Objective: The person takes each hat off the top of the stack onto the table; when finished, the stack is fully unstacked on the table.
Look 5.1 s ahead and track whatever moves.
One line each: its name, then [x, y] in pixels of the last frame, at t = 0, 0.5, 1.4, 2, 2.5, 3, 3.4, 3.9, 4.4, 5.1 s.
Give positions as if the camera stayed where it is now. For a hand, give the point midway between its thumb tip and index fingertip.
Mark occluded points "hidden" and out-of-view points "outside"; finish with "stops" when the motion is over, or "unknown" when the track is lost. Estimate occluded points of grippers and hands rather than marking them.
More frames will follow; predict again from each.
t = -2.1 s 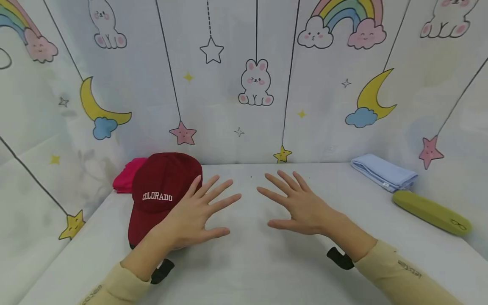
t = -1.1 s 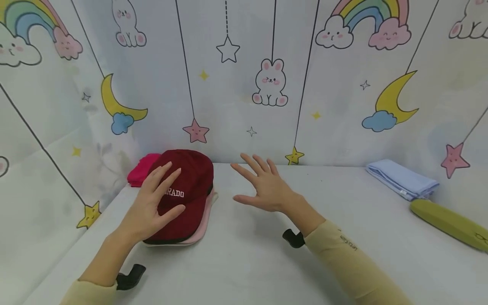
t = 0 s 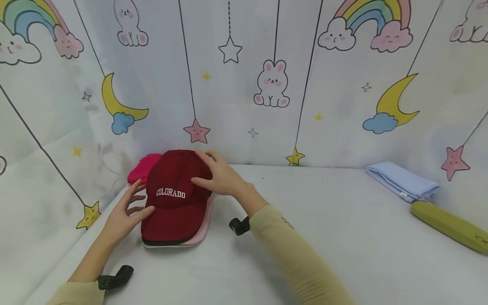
dark red COLORADO cap: [176, 194] [176, 194] [176, 191] [188, 175] [214, 167] [240, 163] [256, 170] [257, 184] [254, 189] [254, 190]
left hand: [148, 193] [147, 200] [146, 200] [157, 183] [185, 173] [213, 169] [232, 175] [238, 190] [238, 197] [239, 190]
right hand: [195, 166] [193, 170] [194, 167] [207, 151] [233, 142] [259, 139] [273, 146] [273, 162] [269, 168] [270, 171]

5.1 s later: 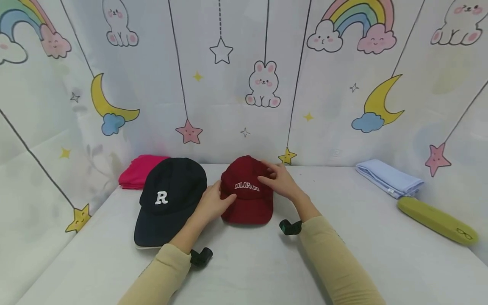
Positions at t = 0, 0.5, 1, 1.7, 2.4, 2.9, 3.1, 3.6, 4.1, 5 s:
dark red COLORADO cap: [246, 189] [249, 189] [247, 189] [245, 185] [239, 180] stops
left hand: [231, 189] [231, 187] [230, 191] [217, 190] [187, 183] [171, 179] [162, 179] [148, 181] [142, 186] [139, 200]
right hand: [262, 170] [259, 182] [252, 188] [247, 183] [242, 178] [241, 176] [241, 176] [236, 169] [215, 167] [189, 177]

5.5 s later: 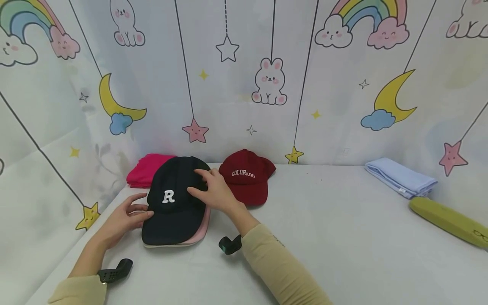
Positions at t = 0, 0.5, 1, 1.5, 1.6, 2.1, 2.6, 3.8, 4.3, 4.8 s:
black cap with white R: [176, 199] [176, 197] [178, 195] [178, 190] [180, 187] [187, 175] [209, 164] [283, 163] [295, 175] [297, 181]
left hand: [149, 203] [150, 202] [152, 199] [152, 193] [153, 191] [160, 177] [183, 166] [259, 162] [272, 173] [274, 178]
right hand: [192, 181] [191, 181] [192, 177] [194, 170] [195, 168] [205, 156] [228, 145] [301, 144] [312, 157] [313, 163]

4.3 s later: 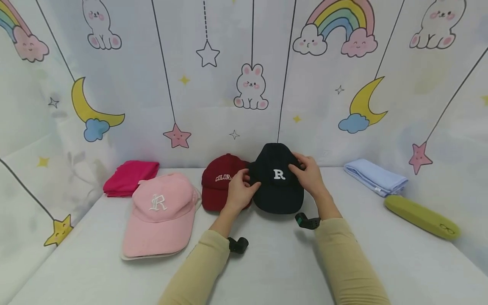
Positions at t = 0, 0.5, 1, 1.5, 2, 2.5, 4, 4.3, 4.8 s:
left hand: [255, 177] [257, 182] [257, 186] [253, 182] [246, 187] [242, 190] [208, 193] [192, 197] [165, 196]
right hand: [293, 160] [295, 165] [293, 166] [290, 164] [277, 178] [274, 181] [270, 178] stops

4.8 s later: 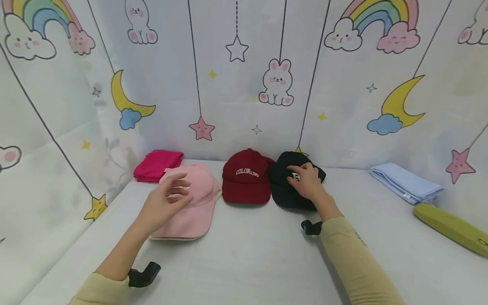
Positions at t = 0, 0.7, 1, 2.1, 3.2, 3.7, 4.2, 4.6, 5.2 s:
pink cap with ornate R: [185, 199] [185, 199] [185, 199] [184, 200] [185, 195] [186, 191] [188, 187] [192, 178] [221, 163]
left hand: [190, 187] [168, 190] [164, 191] [162, 201] [164, 198] [164, 195] [166, 191] [168, 181] [198, 166]
right hand: [290, 173] [251, 163] [232, 165] [204, 182] [204, 175] [206, 171] [208, 168] [212, 158] [241, 144]

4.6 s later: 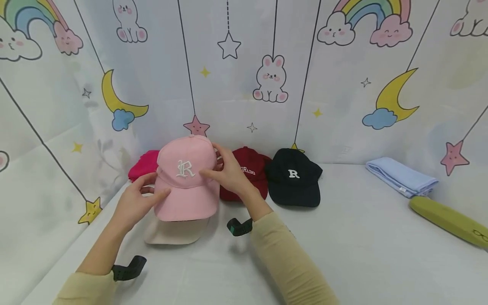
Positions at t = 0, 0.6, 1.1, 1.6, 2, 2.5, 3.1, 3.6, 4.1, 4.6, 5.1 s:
pink cap with ornate R: [187, 178] [216, 162] [250, 160] [278, 160] [300, 160] [325, 165] [343, 166] [348, 174] [345, 179] stops
left hand: [163, 182] [193, 166] [229, 162] [257, 161] [280, 161] [303, 165] [322, 166] [331, 175] [333, 187] [325, 173] [311, 167]
right hand: [206, 157] [235, 142] [269, 138] [295, 142] [320, 141] [349, 143] [370, 145] [373, 151] [371, 159] [370, 159] [352, 160]

